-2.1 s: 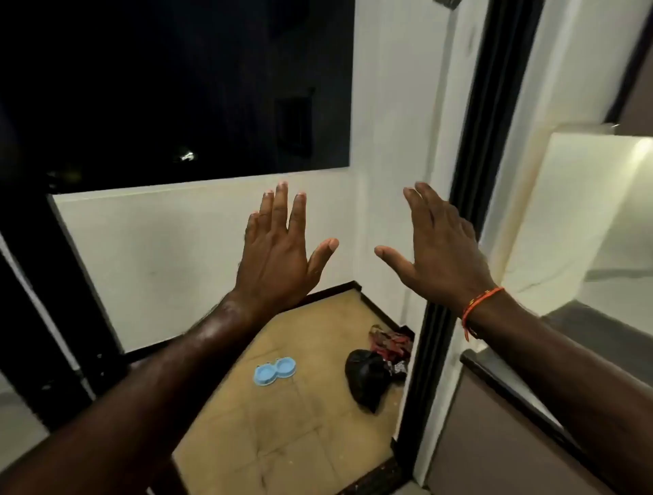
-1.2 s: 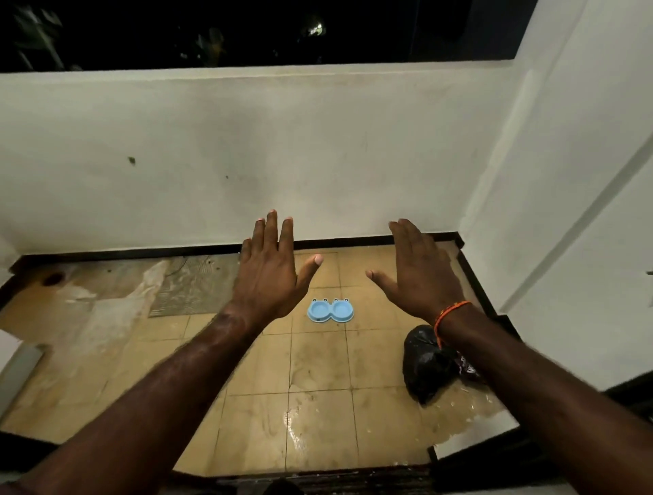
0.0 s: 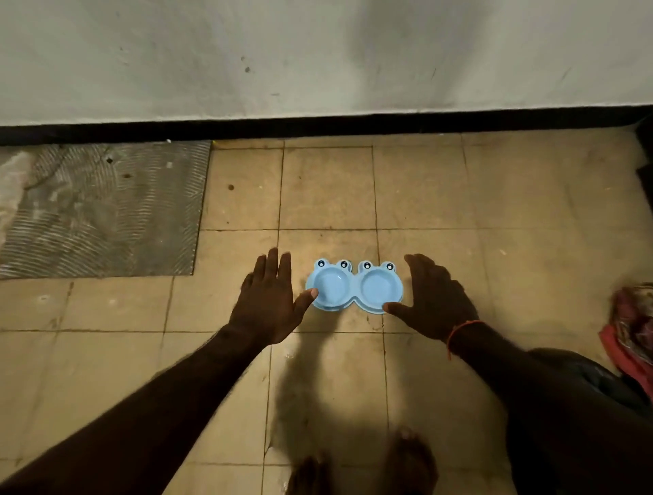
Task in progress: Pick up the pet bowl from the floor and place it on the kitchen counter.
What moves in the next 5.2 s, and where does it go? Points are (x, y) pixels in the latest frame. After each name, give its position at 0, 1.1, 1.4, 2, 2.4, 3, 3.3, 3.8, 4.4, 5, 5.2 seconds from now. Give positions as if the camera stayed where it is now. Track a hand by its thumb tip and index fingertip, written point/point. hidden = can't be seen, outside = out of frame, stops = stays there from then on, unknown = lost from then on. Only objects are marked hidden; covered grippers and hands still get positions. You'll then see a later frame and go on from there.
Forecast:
blue frog-shaped double pet bowl: (354, 286) (364, 276) (414, 252) hidden hidden hidden hidden hidden hidden hidden hidden
left hand: (315, 289)/(282, 255) (335, 306)/(315, 255) (364, 308)/(329, 223) unknown
right hand: (382, 305)/(409, 255) (383, 310)/(403, 245) (460, 311)/(501, 199) unknown

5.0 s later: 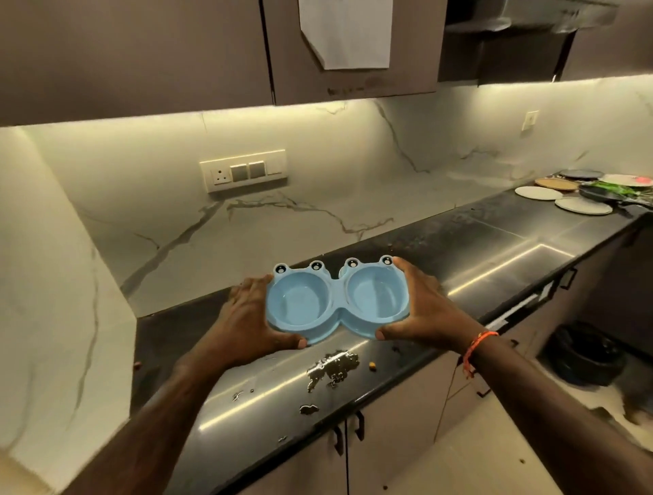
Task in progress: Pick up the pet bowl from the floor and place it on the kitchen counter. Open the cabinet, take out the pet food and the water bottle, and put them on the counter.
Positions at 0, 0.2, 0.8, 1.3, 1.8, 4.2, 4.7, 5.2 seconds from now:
blue frog-shaped double pet bowl: (338, 299) (347, 286) (357, 301) (363, 302) (371, 269) hidden hidden hidden
brown cabinet door with instruction sheet: (357, 49) (357, 49) (357, 49) (357, 49) (357, 49) hidden hidden outside
left hand: (311, 340)/(278, 275) (323, 324)/(296, 270) (343, 336)/(324, 308) (339, 333)/(314, 304) (320, 190)/(296, 152) unknown
right hand: (375, 334)/(387, 258) (374, 319)/(381, 260) (380, 326)/(372, 283) (372, 317)/(370, 280) (342, 193)/(350, 144) unknown

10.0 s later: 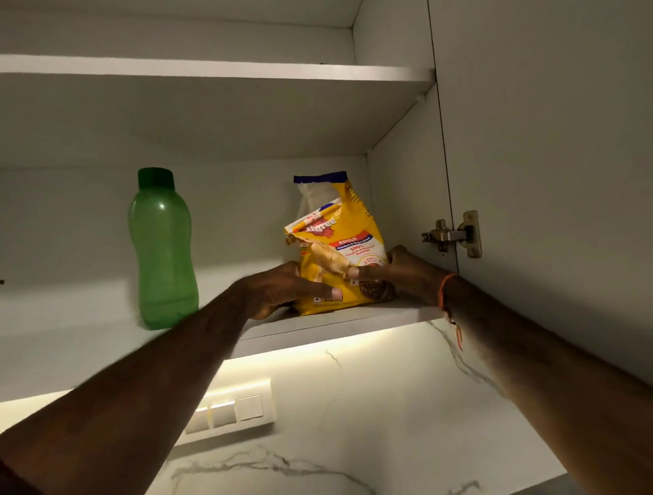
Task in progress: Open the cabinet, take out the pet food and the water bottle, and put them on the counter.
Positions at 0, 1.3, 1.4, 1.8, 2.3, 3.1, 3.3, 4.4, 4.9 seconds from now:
yellow Pedigree pet food bag: (337, 250) outside outside outside outside stops
green water bottle: (163, 251) (163, 251) (163, 251) (163, 251) (163, 251) (163, 251) (163, 251) (14, 295) outside
left hand: (340, 296)/(339, 272) outside outside outside outside (149, 326)/(89, 239) (154, 331)/(90, 248) outside outside
right hand: (350, 268)/(366, 260) outside outside outside outside (154, 301)/(209, 231) (144, 297)/(213, 232) outside outside

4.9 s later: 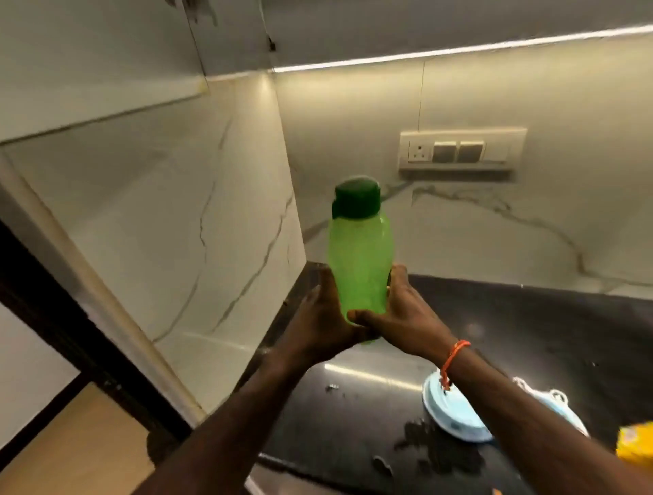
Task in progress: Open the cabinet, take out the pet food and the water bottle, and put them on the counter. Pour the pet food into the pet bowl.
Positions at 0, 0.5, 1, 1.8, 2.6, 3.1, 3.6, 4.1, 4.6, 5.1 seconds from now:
yellow Pedigree pet food bag: (637, 447) (637, 447) (637, 447) (637, 447) outside outside outside outside stops
green water bottle: (360, 255) (355, 357) (354, 360) (394, 351) stops
handful of brown kibble: hidden hidden hidden hidden hidden hidden hidden outside outside (552, 378)
left hand: (384, 326)/(347, 269) (365, 403)/(347, 363) (387, 424)/(359, 411) (619, 386)/(572, 353) outside (635, 419)/(626, 421) (630, 421)/(636, 423) outside/(641, 387) (598, 370)/(599, 383) (502, 365)/(516, 378)
right hand: (351, 314)/(378, 273) (351, 399)/(372, 357) (361, 399)/(390, 336) outside outside (645, 426)/outside (643, 426)/outside outside (642, 368)/(636, 370) (524, 383)/(524, 379)

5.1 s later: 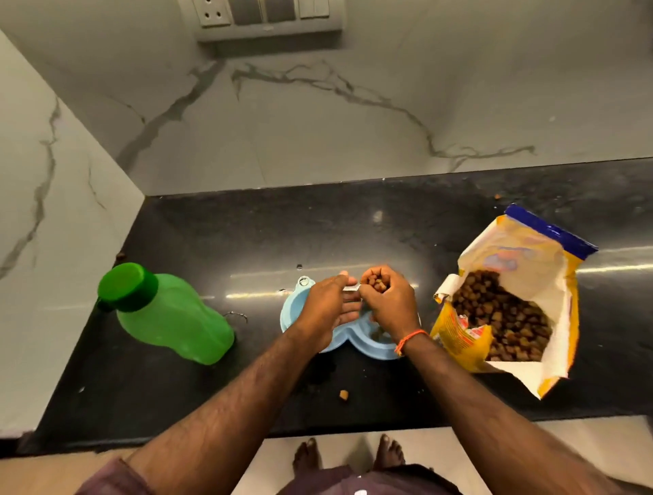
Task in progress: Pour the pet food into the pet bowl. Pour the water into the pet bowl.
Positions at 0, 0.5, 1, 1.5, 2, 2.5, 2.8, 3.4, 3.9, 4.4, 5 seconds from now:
handful of brown kibble: (377, 283) (376, 309) (380, 318) (385, 315) (392, 311) (392, 311) (392, 311) (392, 311) hidden hidden hidden
handful of brown kibble: hidden hidden hidden hidden hidden hidden (490, 295) (397, 282) (377, 309) (370, 318) hidden
left hand: (344, 275)/(359, 283) (360, 291)/(367, 298) (359, 285)/(366, 302) (448, 252)/(452, 253) (525, 272)/(516, 290) (509, 271)/(505, 292) (482, 262)/(487, 281) (366, 264)/(376, 273) (357, 286)/(373, 289) (356, 281)/(370, 287) (296, 240)/(302, 240)
right hand: (363, 288)/(363, 284) (360, 310)/(360, 299) (365, 309)/(363, 297) (505, 257)/(492, 250) unknown

